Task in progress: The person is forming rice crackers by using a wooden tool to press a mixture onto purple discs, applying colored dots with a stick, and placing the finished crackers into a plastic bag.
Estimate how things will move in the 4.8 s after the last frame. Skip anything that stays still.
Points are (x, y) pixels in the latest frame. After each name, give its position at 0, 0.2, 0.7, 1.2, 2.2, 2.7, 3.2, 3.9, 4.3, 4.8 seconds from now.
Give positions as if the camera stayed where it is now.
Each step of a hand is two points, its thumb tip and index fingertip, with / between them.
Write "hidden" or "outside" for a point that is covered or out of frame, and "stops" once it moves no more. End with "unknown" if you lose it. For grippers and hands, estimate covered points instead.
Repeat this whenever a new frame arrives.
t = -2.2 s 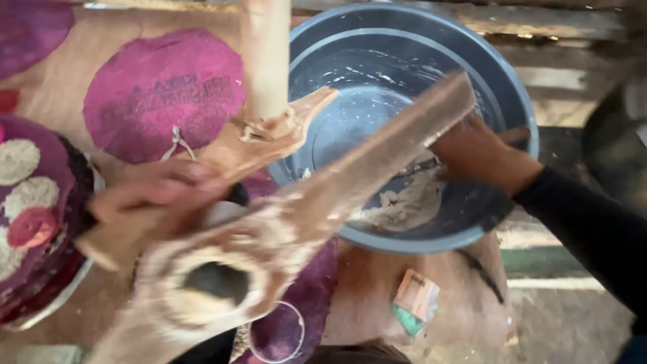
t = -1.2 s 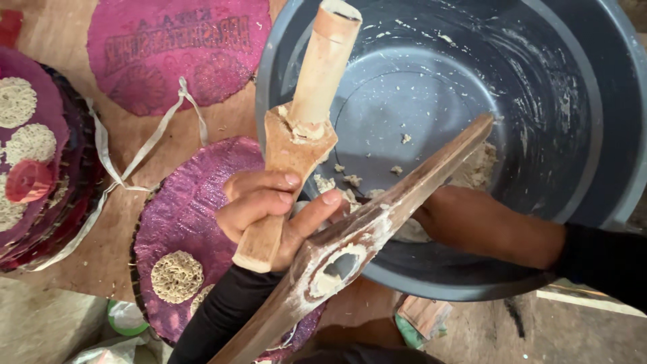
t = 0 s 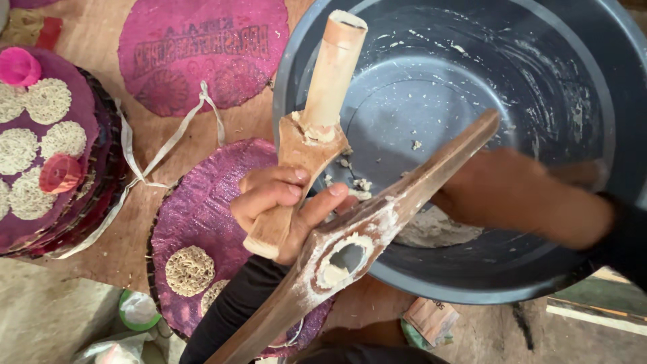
dark wooden press with metal barrel: (344, 259) (345, 259) (345, 253) (347, 254) (326, 248) (235, 197) (255, 230) (265, 230) (197, 189) (191, 206)
light wooden plunger with handle: (311, 142) (313, 143) (312, 147) (314, 147) (298, 146) (134, 136) (126, 181) (151, 176) (107, 169) (109, 189)
long dark scooping stick: (445, 187) (446, 183) (447, 175) (437, 184) (417, 209) (511, 192) (379, 212) (363, 259) (357, 232) (286, 247)
left hand: (346, 197)/(330, 192) (347, 191)/(340, 191) (358, 192)/(340, 183) (362, 196)/(342, 186) (350, 190)/(315, 177) (196, 159)/(155, 147) (246, 216)/(225, 196) (240, 212)/(225, 193) (187, 180)/(151, 167) (184, 190)/(140, 174)
right hand: (421, 185)/(424, 175) (443, 189)/(450, 176) (444, 172)/(447, 163) (435, 175)/(441, 166) (424, 214)/(428, 216) (526, 212)/(511, 203) (395, 224)/(398, 210) (417, 279)/(418, 235) (403, 257)/(403, 210) (325, 262)/(320, 227)

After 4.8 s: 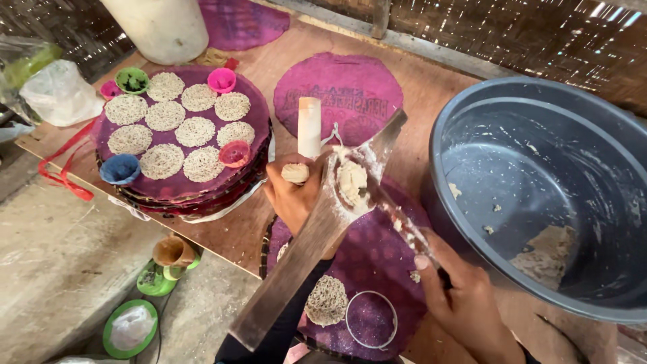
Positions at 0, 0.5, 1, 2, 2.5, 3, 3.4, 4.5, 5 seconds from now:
dark wooden press with metal barrel: (349, 185) (375, 212) (359, 198) (253, 233) (175, 242) (239, 213) (320, 284) (438, 245) (444, 239)
light wooden plunger with handle: (303, 157) (319, 155) (318, 160) (321, 179) (307, 222) (351, 310) (471, 289) (501, 258) (505, 258)
long dark scooping stick: (409, 233) (442, 235) (461, 248) (530, 280) (530, 280) (530, 280) (530, 280) hidden hidden
white ring mold: (371, 320) (371, 320) (371, 320) (371, 320) (371, 320) (371, 320) (371, 320) (371, 320) (329, 314)
round woven tray with purple liner: (349, 268) (349, 268) (349, 268) (349, 268) (349, 268) (349, 268) (349, 268) (349, 268) (344, 253)
left hand: (347, 173)/(329, 153) (363, 198)/(364, 180) (353, 186)/(342, 171) (338, 211)/(334, 192) (317, 194)/(312, 173) (285, 194)/(288, 175) (324, 298)/(316, 268) (329, 340)/(335, 333) (290, 312)/(289, 291)
right hand: (423, 263)/(423, 235) (473, 272)/(456, 225) (490, 297)/(489, 263) (412, 281)/(411, 269) (535, 260)/(524, 242) (361, 330)/(374, 303) (385, 348)/(410, 297) (505, 315)/(427, 279) (504, 309)/(434, 273)

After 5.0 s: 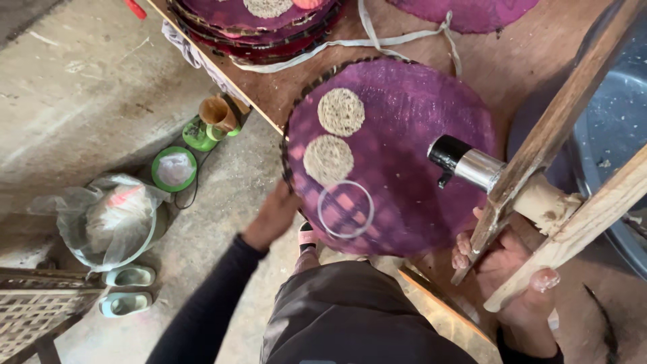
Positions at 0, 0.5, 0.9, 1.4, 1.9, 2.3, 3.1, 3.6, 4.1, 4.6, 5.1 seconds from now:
dark wooden press with metal barrel: (514, 180) (440, 150) (341, 139) (315, 131) (325, 137) (304, 111) (290, 99) (284, 90) (205, 111) (216, 111) (293, 147)
light wooden plunger with handle: (581, 224) (492, 162) (394, 128) (360, 131) (363, 129) (343, 109) (329, 102) (333, 99) (249, 89) (244, 84) (323, 140)
white ring mold: (346, 209) (315, 151) (315, 151) (315, 151) (315, 151) (315, 151) (315, 151) (314, 148) (313, 145) (339, 141) hidden
round woven tray with purple liner: (389, 154) (377, 111) stops
left hand: (302, 196)/(307, 176) (276, 99)/(261, 72) outside (202, 15)/(229, 45) (220, 35)/(239, 55) (207, 17)/(226, 47) (201, 14)/(219, 39) (312, 122)/(308, 64) (281, 120)/(268, 94) (281, 119)/(270, 94) (330, 135)/(323, 111)
right hand: (554, 274)/(474, 214) (471, 218)/(452, 197) (438, 186)/(443, 191) (420, 164)/(415, 187) (421, 160)/(433, 192) (388, 143)/(417, 170) (367, 132)/(394, 155) (366, 118)/(357, 150) (309, 170)/(336, 115) (328, 168)/(362, 113) (456, 134)/(476, 104)

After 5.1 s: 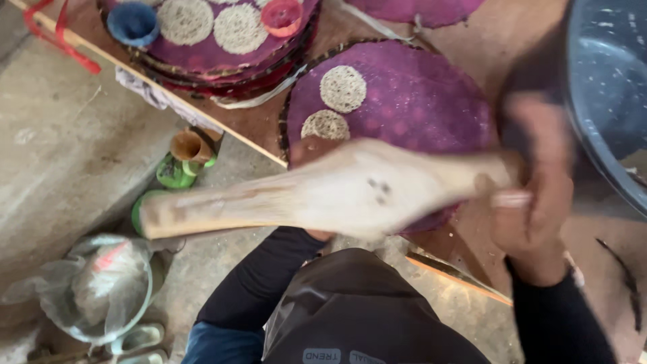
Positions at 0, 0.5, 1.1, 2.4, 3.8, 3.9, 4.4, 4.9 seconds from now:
dark wooden press with metal barrel: (339, 207) (483, 247) (608, 230) outside outside outside outside outside
light wooden plunger with handle: (364, 190) (587, 256) outside outside outside outside outside outside
left hand: (363, 178)/(353, 157) (464, 227)/(489, 204) (585, 285)/(630, 257) outside outside outside outside outside
right hand: (517, 170)/(524, 133) (622, 174)/outside outside outside outside outside outside (569, 315)/(549, 301)

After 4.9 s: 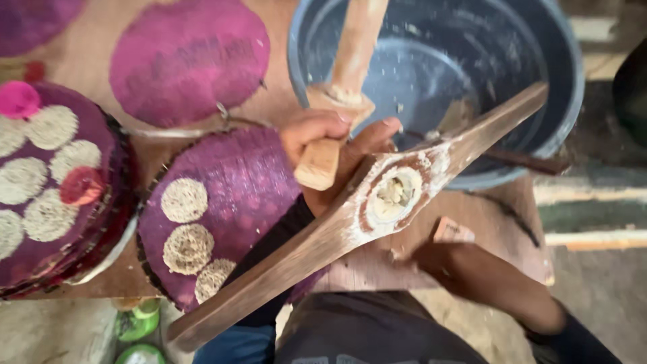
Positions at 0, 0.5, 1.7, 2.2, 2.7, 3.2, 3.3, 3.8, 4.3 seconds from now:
dark wooden press with metal barrel: (394, 192) (384, 200) (401, 118) (402, 111) (406, 114) (402, 114) (402, 112) (402, 100) (401, 106)
light wooden plunger with handle: (339, 103) (332, 90) (357, 24) (367, 19) (370, 30) (369, 32) (369, 31) (369, 20) (367, 27)
long dark scooping stick: (500, 155) (500, 155) (434, 82) (428, 92) (423, 102) (417, 112) (411, 114) (408, 116) (449, 143)
left hand: (401, 146)/(369, 122) (407, 164)/(380, 121) (405, 83)/(383, 49) (415, 87)/(387, 43) (412, 82)/(394, 53) (409, 78)/(385, 54) (410, 75)/(388, 51) (405, 67)/(389, 39) (403, 67)/(383, 45)
right hand: (433, 264)/(415, 260) (391, 254)/(384, 233) (491, 98)/(476, 90) (470, 106)/(460, 103) (463, 151)/(463, 154) (467, 122)/(466, 120) (456, 119)/(446, 117) (472, 131)/(478, 136) (455, 148)/(456, 150)

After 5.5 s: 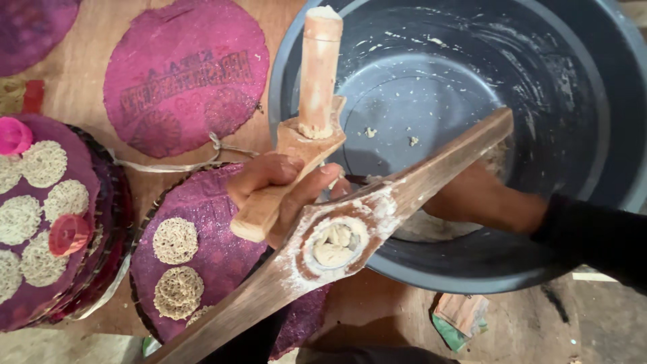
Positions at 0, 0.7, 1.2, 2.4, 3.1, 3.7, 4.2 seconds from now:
dark wooden press with metal barrel: (336, 243) (232, 247) (293, 247) (277, 226) (322, 260) (53, 252) (85, 269)
light wooden plunger with handle: (310, 140) (95, 207) (160, 234) (176, 210) (202, 223) (273, 217) (371, 187)
long dark scooping stick: hidden (465, 206) (347, 277) (414, 235) (369, 272) (410, 239) (410, 239)
left hand: (363, 187)/(324, 185) (203, 186)/(138, 207) (261, 234)/(250, 218) (237, 193)/(196, 207) (300, 220)/(265, 224) (122, 231)/(84, 219) (136, 253)/(119, 241)
right hand: (417, 188)/(412, 179) (485, 224)/(472, 198) (405, 284)/(387, 240) (473, 266)/(476, 240) (453, 288)/(421, 246) (455, 169)/(451, 138) (322, 235)/(330, 184)

